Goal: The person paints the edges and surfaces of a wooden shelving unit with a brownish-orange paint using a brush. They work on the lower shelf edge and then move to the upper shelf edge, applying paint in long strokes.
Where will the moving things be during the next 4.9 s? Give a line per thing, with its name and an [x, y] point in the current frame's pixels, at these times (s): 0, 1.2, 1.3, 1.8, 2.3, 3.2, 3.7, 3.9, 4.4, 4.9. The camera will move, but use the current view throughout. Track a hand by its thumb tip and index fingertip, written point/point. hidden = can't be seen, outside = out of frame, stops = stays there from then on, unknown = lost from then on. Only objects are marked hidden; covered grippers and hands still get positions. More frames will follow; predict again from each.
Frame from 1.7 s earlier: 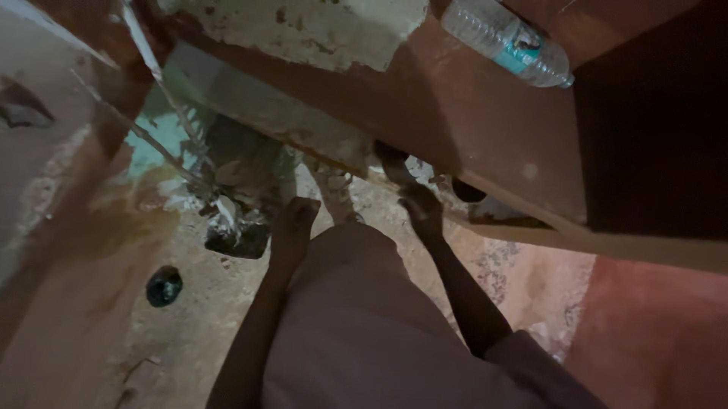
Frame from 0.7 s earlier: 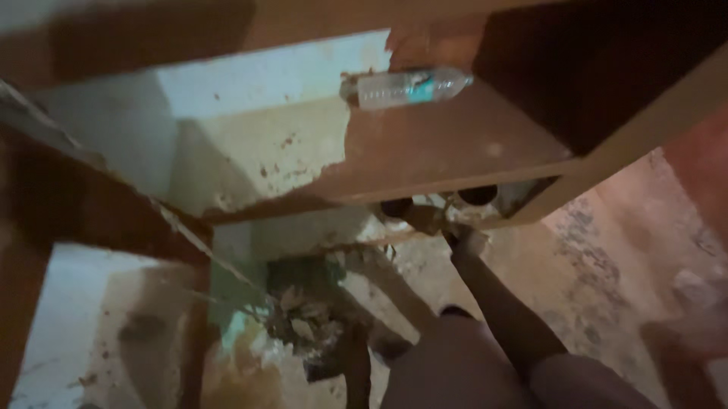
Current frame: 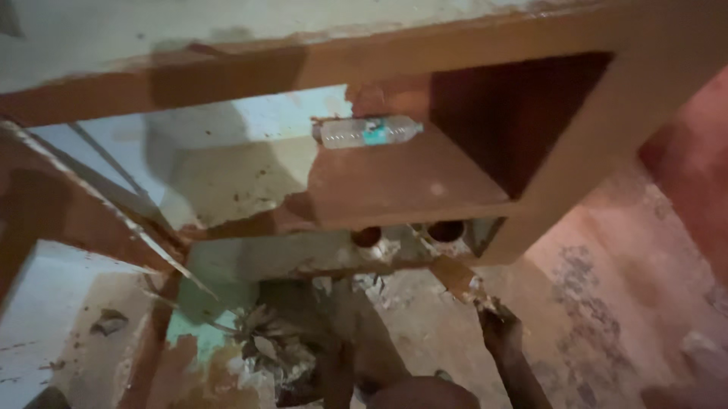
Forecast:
wide wooden paintbrush: [473, 290] [483, 196] [475, 192] [540, 146] [478, 189] [575, 133] [435, 154] [443, 176] [288, 176] [340, 179]
left hand: [351, 333]/[354, 330] [288, 188]/[291, 176] [293, 181]/[295, 167] [361, 159]/[359, 143] [362, 159]/[356, 144] [379, 157]/[375, 139] [357, 159]/[349, 140] [332, 164]/[324, 144] [245, 184]/[238, 168] [216, 192]/[219, 178]
right hand: [480, 288]/[479, 281] [540, 243]/[535, 224] [526, 238]/[528, 219] [539, 197]/[558, 192] [479, 215]/[502, 200] [622, 183]/[625, 183] [434, 210]/[449, 198] [451, 204]/[465, 194] [300, 230]/[308, 219] [320, 224]/[337, 213]

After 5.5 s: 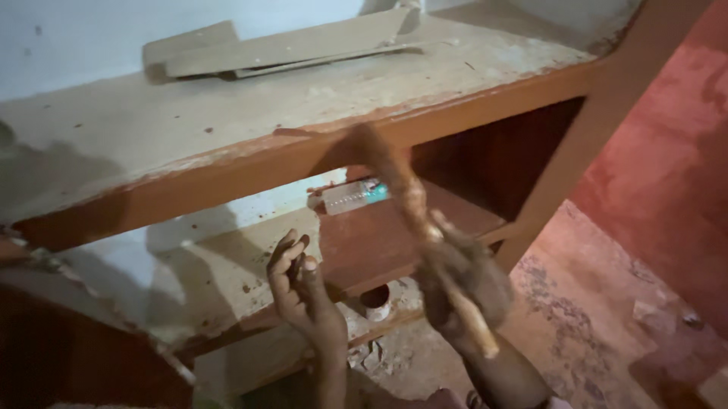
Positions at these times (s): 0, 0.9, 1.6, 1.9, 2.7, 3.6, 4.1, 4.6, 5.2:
wide wooden paintbrush: [414, 207] [376, 235] [313, 256] [181, 284] [189, 302] [207, 283] [337, 241] [401, 223] [538, 178]
left hand: [307, 263]/[299, 249] [272, 281]/[263, 267] [239, 305]/[228, 290] [242, 316]/[234, 301] [178, 360]/[161, 350] [194, 348]/[182, 338] [255, 298]/[248, 285] [340, 258]/[331, 244] [426, 225]/[417, 214]
right hand: [420, 261]/[438, 247] [369, 296]/[386, 270] [309, 311]/[310, 290] [207, 339]/[215, 326] [224, 332]/[225, 309] [214, 308]/[229, 292] [359, 283]/[384, 246] [420, 267]/[431, 251] [533, 230]/[548, 194]

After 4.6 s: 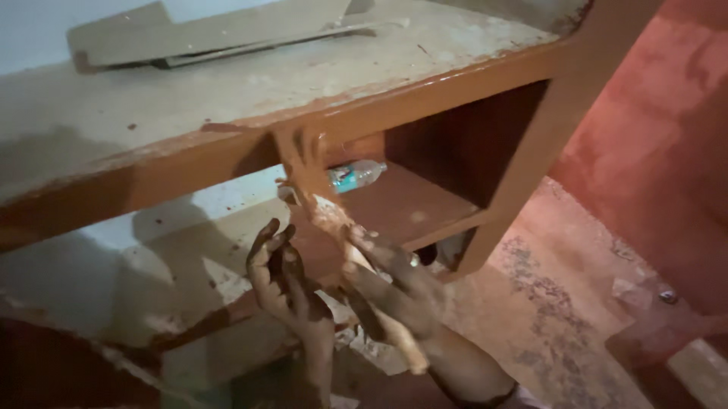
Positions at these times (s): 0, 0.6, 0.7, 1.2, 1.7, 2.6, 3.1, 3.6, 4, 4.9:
wide wooden paintbrush: [332, 218] [478, 166] [439, 175] [603, 125] [617, 112] [682, 88] [643, 124] outside [712, 65] [721, 56]
left hand: [284, 252]/[277, 238] [372, 216]/[364, 204] [381, 212]/[369, 199] [433, 184]/[419, 175] [451, 177]/[439, 166] [470, 181]/[459, 169] [522, 163]/[512, 149] [608, 125]/[598, 106] [611, 124]/[601, 106] [604, 133]/[592, 115]
right hand: [353, 263]/[362, 247] [471, 221]/[488, 184] [460, 238]/[475, 204] [591, 158]/[605, 150] [618, 143]/[643, 132] [684, 125]/[705, 123] [675, 158]/[682, 136] outside outside outside

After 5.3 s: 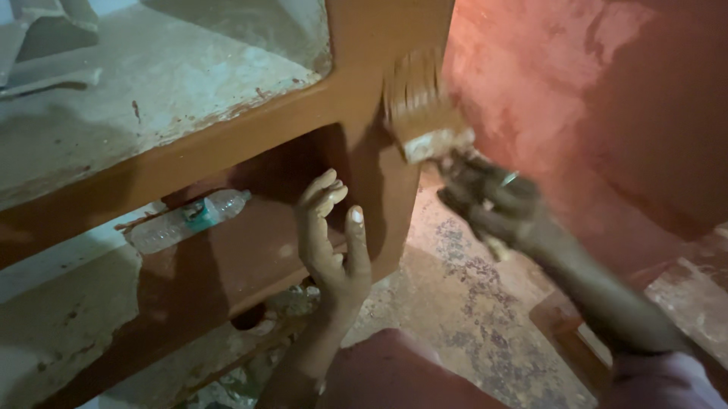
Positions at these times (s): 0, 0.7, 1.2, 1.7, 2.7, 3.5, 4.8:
wide wooden paintbrush: [437, 141] [478, 131] [430, 198] [400, 200] [412, 243] [427, 234] [392, 245]
left hand: [354, 207]/[341, 188] [349, 215]/[338, 196] [347, 220]/[338, 204] [331, 225]/[322, 211] [341, 230]/[333, 217] [362, 233]/[356, 219] [344, 252]/[328, 235]
right hand: [456, 193]/[446, 186] [481, 191]/[484, 190] [452, 227]/[444, 208] [426, 247]/[409, 239] [433, 265]/[430, 254] [440, 259]/[434, 251] [407, 281]/[401, 275]

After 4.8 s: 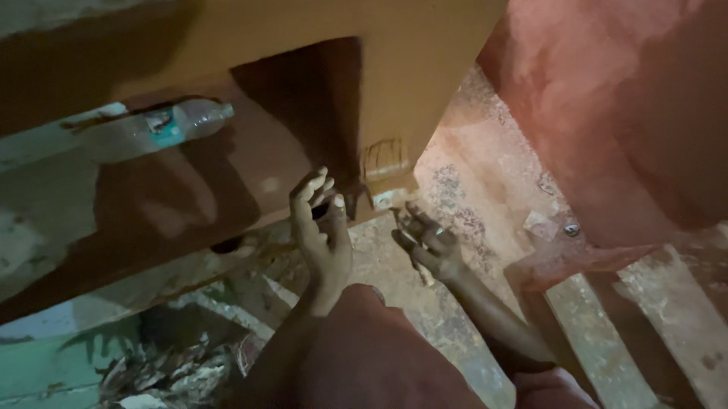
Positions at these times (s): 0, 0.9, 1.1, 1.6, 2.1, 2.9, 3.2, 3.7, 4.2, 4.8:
wide wooden paintbrush: [394, 197] [407, 210] [415, 212] [392, 206] [396, 203] [406, 203] [415, 213] [418, 204] [397, 227] [325, 268]
left hand: [337, 199]/[321, 176] [358, 210]/[349, 195] [355, 217]/[345, 199] [338, 236]/[329, 219] [324, 263]/[315, 239] [332, 272]/[323, 254] [347, 264]/[340, 249] [365, 266]/[356, 251] [347, 270]/[337, 256] [306, 291]/[299, 279]
right hand: [403, 239]/[398, 233] [419, 248]/[407, 235] [431, 246]/[419, 235] [400, 251]/[392, 237] [403, 239]/[398, 236] [410, 231]/[408, 232] [410, 247]/[404, 242] [428, 235]/[425, 226] [406, 253]/[402, 248] [348, 284]/[348, 281]

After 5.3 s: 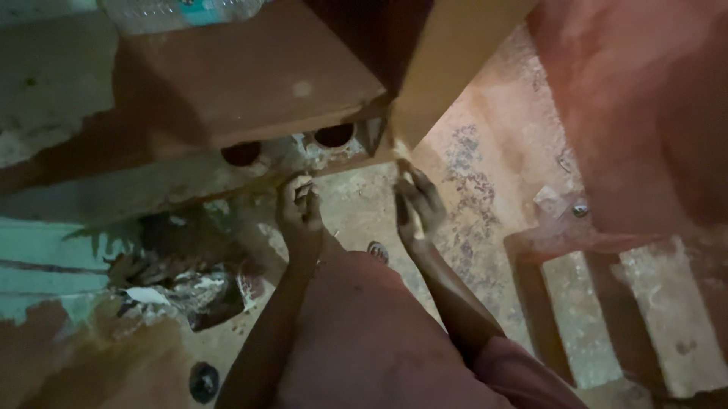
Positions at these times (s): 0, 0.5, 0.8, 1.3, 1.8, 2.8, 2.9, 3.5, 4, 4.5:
wide wooden paintbrush: [402, 155] [356, 149] [350, 157] [349, 151] [297, 182] [398, 154] [420, 145] [354, 211] [320, 200] [312, 189]
left hand: [313, 189]/[307, 179] [274, 188]/[268, 173] [263, 188]/[258, 176] [257, 197]/[249, 182] [265, 194]/[258, 179] [290, 191]/[286, 181] [289, 194]/[286, 188] [280, 238]/[278, 235] [264, 237]/[259, 233] [230, 207]/[231, 202]
right hand: [393, 182]/[400, 181] [364, 183]/[367, 182] [347, 183]/[353, 184] [351, 180]/[355, 179] [308, 205]/[312, 201] [395, 171]/[400, 172] [414, 172]/[423, 172] [379, 202]/[379, 193] [343, 190]/[343, 183] [339, 180]/[338, 176]

